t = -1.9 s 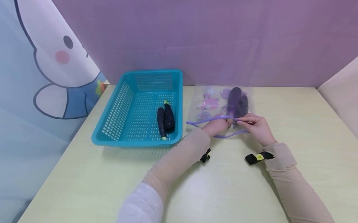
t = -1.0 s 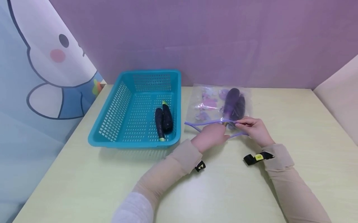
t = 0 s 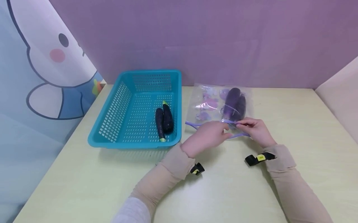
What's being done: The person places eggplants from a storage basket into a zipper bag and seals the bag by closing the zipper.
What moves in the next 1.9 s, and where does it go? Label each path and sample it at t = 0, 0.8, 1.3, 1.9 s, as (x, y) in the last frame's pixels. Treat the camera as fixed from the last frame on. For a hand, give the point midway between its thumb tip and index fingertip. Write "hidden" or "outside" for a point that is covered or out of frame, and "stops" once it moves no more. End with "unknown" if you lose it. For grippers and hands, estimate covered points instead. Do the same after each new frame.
left hand: (230, 133) (221, 122) (192, 107) unknown

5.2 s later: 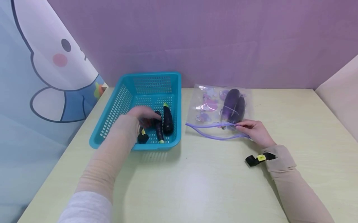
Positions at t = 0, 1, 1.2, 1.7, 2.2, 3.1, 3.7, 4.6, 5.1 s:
slender dark eggplant with pale green stem: (159, 126) (150, 119) (151, 117) (154, 102) (157, 98) (159, 96) (167, 98) (182, 101) hidden
left hand: (157, 120) (151, 113) (151, 110) (153, 96) (154, 89) (158, 88) (167, 89) (183, 92) unknown

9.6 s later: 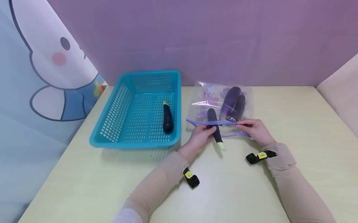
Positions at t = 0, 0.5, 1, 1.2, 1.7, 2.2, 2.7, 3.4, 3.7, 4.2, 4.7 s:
slender dark eggplant with pale green stem: (215, 128) (216, 124) (215, 119) (214, 118) (216, 114) (218, 114) (220, 111) (221, 108) stops
left hand: (214, 126) (216, 123) (214, 118) (212, 117) (216, 114) (217, 113) (219, 111) (220, 112) (221, 109) (221, 113) (219, 112)

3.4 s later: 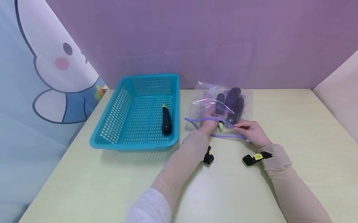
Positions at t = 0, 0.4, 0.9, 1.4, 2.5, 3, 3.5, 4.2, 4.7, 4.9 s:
left hand: (219, 114) (220, 111) (220, 115) (218, 114) (226, 118) (226, 93) (231, 104) unknown
right hand: (232, 128) (231, 129) (232, 128) (232, 128) (236, 124) stops

